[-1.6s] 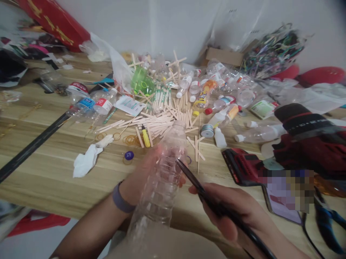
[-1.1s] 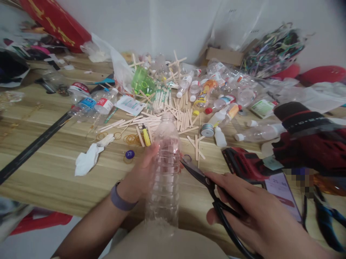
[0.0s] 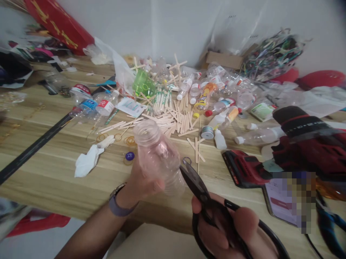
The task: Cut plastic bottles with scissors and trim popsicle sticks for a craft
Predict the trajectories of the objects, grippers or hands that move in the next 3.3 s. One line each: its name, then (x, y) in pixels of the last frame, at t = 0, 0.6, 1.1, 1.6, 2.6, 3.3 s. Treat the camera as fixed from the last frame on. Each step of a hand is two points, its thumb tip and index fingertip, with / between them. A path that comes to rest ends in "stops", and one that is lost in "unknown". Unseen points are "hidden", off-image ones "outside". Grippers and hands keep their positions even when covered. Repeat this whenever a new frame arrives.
clear uncapped plastic bottle: (161, 158) (168, 173) (165, 161) hidden (166, 182) (168, 180)
large black scissors: (215, 210) (215, 213) (214, 200) (213, 207) (219, 200) (219, 204)
left hand: (162, 186)/(168, 142) (153, 159)/(173, 147) (161, 173)/(167, 143) unknown
right hand: (246, 208)/(192, 211) (252, 226)/(191, 213) (238, 187)/(190, 212) (238, 207)/(190, 213) (229, 211)/(194, 200) (244, 210)/(195, 206)

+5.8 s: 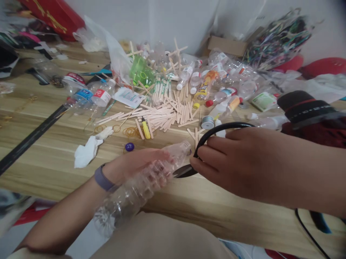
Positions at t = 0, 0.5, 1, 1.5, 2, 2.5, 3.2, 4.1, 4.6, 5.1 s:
clear uncapped plastic bottle: (142, 189) (141, 190) (140, 193) (143, 186) (152, 179) (154, 171) (155, 168) (160, 164) (162, 162) (160, 165)
large black scissors: (208, 160) (211, 179) (213, 191) (212, 187) (207, 196) (216, 180) (216, 173) (215, 175) (211, 173) (213, 164)
right hand: (211, 159)/(208, 165) (214, 179)/(205, 182) (219, 185)/(200, 184) (212, 192)/(199, 183) (210, 189)/(193, 187) (202, 190)/(202, 171) (202, 185)/(201, 162) (195, 188)/(199, 161) (190, 187)/(197, 167) (200, 178)/(201, 155)

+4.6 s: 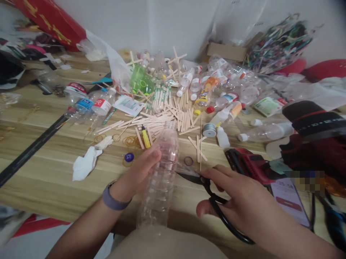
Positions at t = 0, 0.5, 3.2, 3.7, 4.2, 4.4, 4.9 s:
clear uncapped plastic bottle: (161, 178) (159, 180) (153, 199) (152, 199) (151, 200) (155, 195) (154, 193)
large black scissors: (214, 190) (216, 181) (214, 203) (226, 185) (221, 187) (216, 196) (209, 205)
left hand: (160, 149)/(173, 149) (163, 147)/(176, 156) (169, 165)/(182, 174) unknown
right hand: (191, 205)/(199, 182) (202, 199)/(203, 169) (212, 209)/(201, 192) (237, 189)/(212, 184) (221, 181)/(208, 184) (210, 199)/(200, 188) (193, 216)/(193, 198)

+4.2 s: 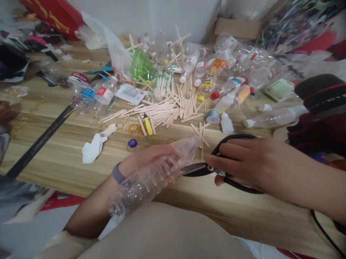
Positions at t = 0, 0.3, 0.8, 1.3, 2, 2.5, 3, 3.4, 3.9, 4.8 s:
clear uncapped plastic bottle: (153, 178) (156, 173) (154, 170) (155, 169) (156, 168) (159, 169) (163, 170) (166, 171) (165, 178) (161, 184)
large black scissors: (221, 165) (215, 174) (208, 182) (204, 177) (203, 164) (210, 156) (208, 154) (206, 152) (207, 150) (211, 149)
left hand: (174, 147)/(183, 159) (170, 142)/(183, 152) (163, 137)/(180, 143) (163, 135)/(178, 142) (160, 129)/(174, 140) unknown
right hand: (220, 160)/(207, 164) (208, 177)/(200, 169) (191, 189)/(192, 177) (191, 183)/(193, 167) (188, 170)/(192, 157) (203, 156)/(202, 143) (206, 153)/(200, 141) (205, 154)/(199, 139) (215, 151)/(200, 138) (212, 145)/(202, 137)

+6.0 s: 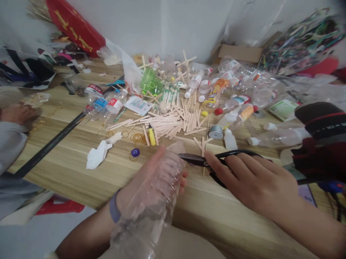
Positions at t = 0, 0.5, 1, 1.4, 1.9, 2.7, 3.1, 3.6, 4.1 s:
large black scissors: (215, 164) (218, 161) (219, 159) (219, 160) (218, 160) (214, 160) (224, 162) (222, 165) (219, 169)
right hand: (222, 161)/(208, 154) (230, 160)/(211, 151) (230, 158)/(211, 149) (231, 159)/(210, 149) (229, 158)/(209, 149) (225, 155)/(209, 150) (220, 167)/(214, 148) unknown

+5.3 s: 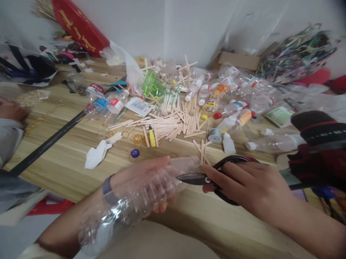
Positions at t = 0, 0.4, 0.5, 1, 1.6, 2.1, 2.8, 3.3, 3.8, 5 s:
clear uncapped plastic bottle: (138, 199) (151, 183) (153, 177) (155, 179) (154, 183) (152, 184) (148, 193) (146, 191) (146, 188) (151, 181)
large black scissors: (216, 180) (216, 194) (212, 198) (214, 202) (223, 164) (220, 172) (215, 181) (210, 196) (206, 195) (211, 179)
left hand: (169, 158)/(183, 186) (155, 140)/(175, 153) (151, 140)/(175, 148) (160, 147)/(175, 151) (165, 151)/(176, 155) (169, 152)/(179, 157) (168, 168)/(180, 173) (159, 168)/(179, 168) (158, 165)/(179, 164) (166, 156)/(177, 158)
right hand: (211, 180)/(202, 167) (197, 194)/(193, 186) (202, 205)/(189, 198) (209, 206)/(188, 207) (243, 176)/(212, 167) unknown

